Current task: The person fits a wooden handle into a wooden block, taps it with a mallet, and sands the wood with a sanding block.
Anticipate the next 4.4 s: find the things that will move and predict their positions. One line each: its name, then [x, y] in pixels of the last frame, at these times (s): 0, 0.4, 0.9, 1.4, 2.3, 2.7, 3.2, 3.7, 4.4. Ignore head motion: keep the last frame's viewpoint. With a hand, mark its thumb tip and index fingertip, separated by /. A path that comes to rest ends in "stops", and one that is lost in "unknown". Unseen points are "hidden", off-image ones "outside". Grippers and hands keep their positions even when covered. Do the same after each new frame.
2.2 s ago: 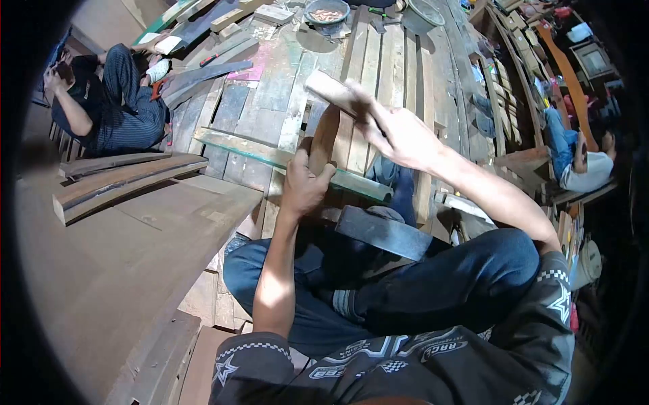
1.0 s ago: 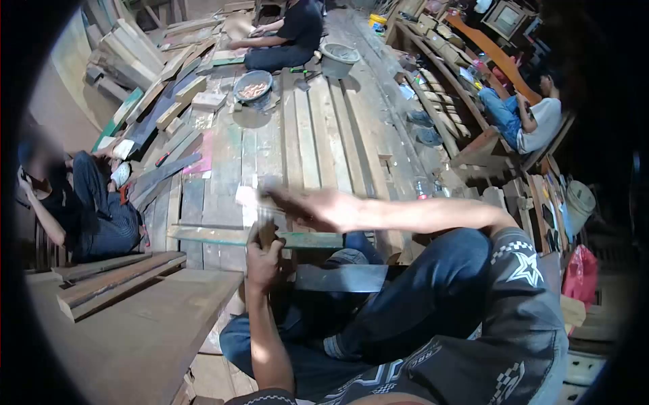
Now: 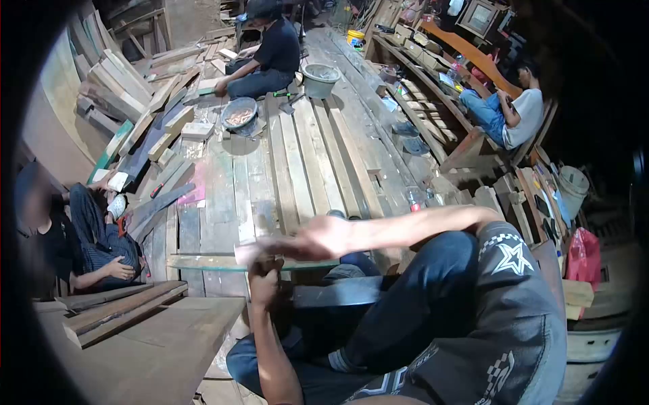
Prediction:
long wooden sanding block: [276, 249] [271, 216] hidden hidden [256, 194] [276, 227] [282, 232] [282, 230] [277, 198]
short wooden handle piece: [265, 263] [265, 244] [265, 248] [268, 240] [272, 225] [270, 244] [273, 251] [264, 243] [270, 228]
left hand: [278, 263]/[270, 248] [279, 263]/[272, 254] [282, 259]/[273, 250] [276, 258]/[267, 249] [284, 232]/[260, 219] [282, 245]/[272, 235] [285, 245]/[275, 237] [275, 246]/[267, 239] [278, 247]/[269, 245]
right hand: [299, 246]/[269, 232] [292, 230]/[267, 207] [185, 186]/[165, 172] [139, 241]/[124, 227] [281, 207]/[256, 173] [304, 229]/[285, 213] [303, 228]/[281, 206] [301, 229]/[279, 208] [298, 224]/[278, 201]

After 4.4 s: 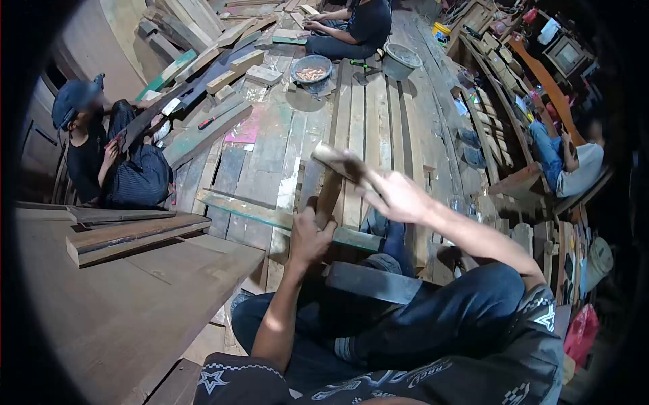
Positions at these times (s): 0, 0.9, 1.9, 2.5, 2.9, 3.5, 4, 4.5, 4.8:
long wooden sanding block: [350, 170] [376, 182] [388, 168] [386, 174] [387, 175] [387, 172] [383, 165] [377, 181] [348, 193]
short wooden handle piece: [328, 197] [345, 212] [352, 208] [351, 213] [352, 213] [351, 212] [348, 208] [328, 203] [307, 199]
left hand: [330, 219]/[321, 214] [350, 228]/[343, 208] [282, 333]/[329, 314] [293, 288]/[366, 289] [283, 279]/[368, 287] [253, 269]/[357, 281] [339, 212]/[341, 199] [331, 215]/[334, 211] [308, 202]/[315, 202]
right hand: [363, 204]/[350, 173] [360, 192]/[374, 158] [370, 178]/[385, 146] [369, 182]/[386, 152] [368, 181]/[385, 148] [370, 180]/[379, 150] [365, 177]/[374, 141] [366, 185]/[366, 159] [362, 210]/[353, 171]

